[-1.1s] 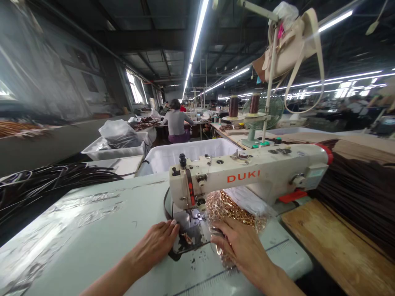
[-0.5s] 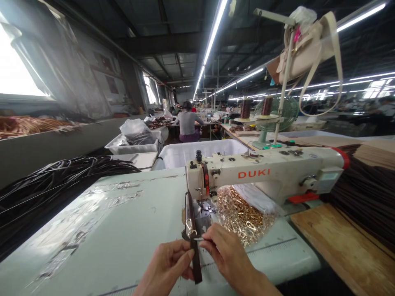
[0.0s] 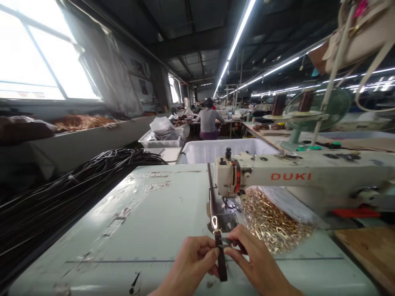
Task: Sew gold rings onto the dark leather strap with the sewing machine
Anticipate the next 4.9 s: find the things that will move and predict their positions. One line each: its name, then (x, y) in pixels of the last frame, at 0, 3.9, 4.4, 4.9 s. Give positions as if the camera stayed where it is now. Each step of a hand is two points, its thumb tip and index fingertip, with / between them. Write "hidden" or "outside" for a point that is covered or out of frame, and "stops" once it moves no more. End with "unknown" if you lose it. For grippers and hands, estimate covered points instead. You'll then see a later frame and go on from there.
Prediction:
long dark leather strap: hidden (179, 188) (170, 213) (162, 209)
right hand: (228, 247)/(229, 247) (239, 284)/(236, 273) (251, 241)/(253, 249) (288, 224)/(277, 221)

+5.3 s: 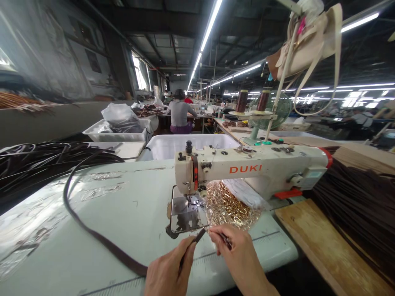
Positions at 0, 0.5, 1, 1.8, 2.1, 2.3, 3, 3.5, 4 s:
long dark leather strap: (80, 223) (76, 220) (58, 230) (65, 245) (69, 236) (70, 235) (73, 217) (81, 209) (106, 185)
gold ring clasp: (208, 229) (199, 236) (189, 252) (199, 260) (201, 261) (200, 261) hidden hidden hidden
small thread snips: (225, 240) (218, 241) (212, 256) (214, 263) (217, 266) (218, 269) hidden hidden hidden
left hand: (191, 248)/(196, 239) (187, 253)/(190, 239) (181, 265)/(191, 245) (178, 271)/(189, 257) (183, 269)/(191, 255) (191, 268)/(195, 269) (181, 218)/(181, 217) (178, 219)/(185, 220) unknown
right hand: (213, 232)/(209, 238) (202, 238)/(199, 241) (196, 251)/(192, 263) (191, 267)/(190, 269) (192, 267)/(196, 272) (194, 266)/(198, 274) (190, 219)/(186, 220) (191, 218)/(187, 220) (196, 208)/(193, 211)

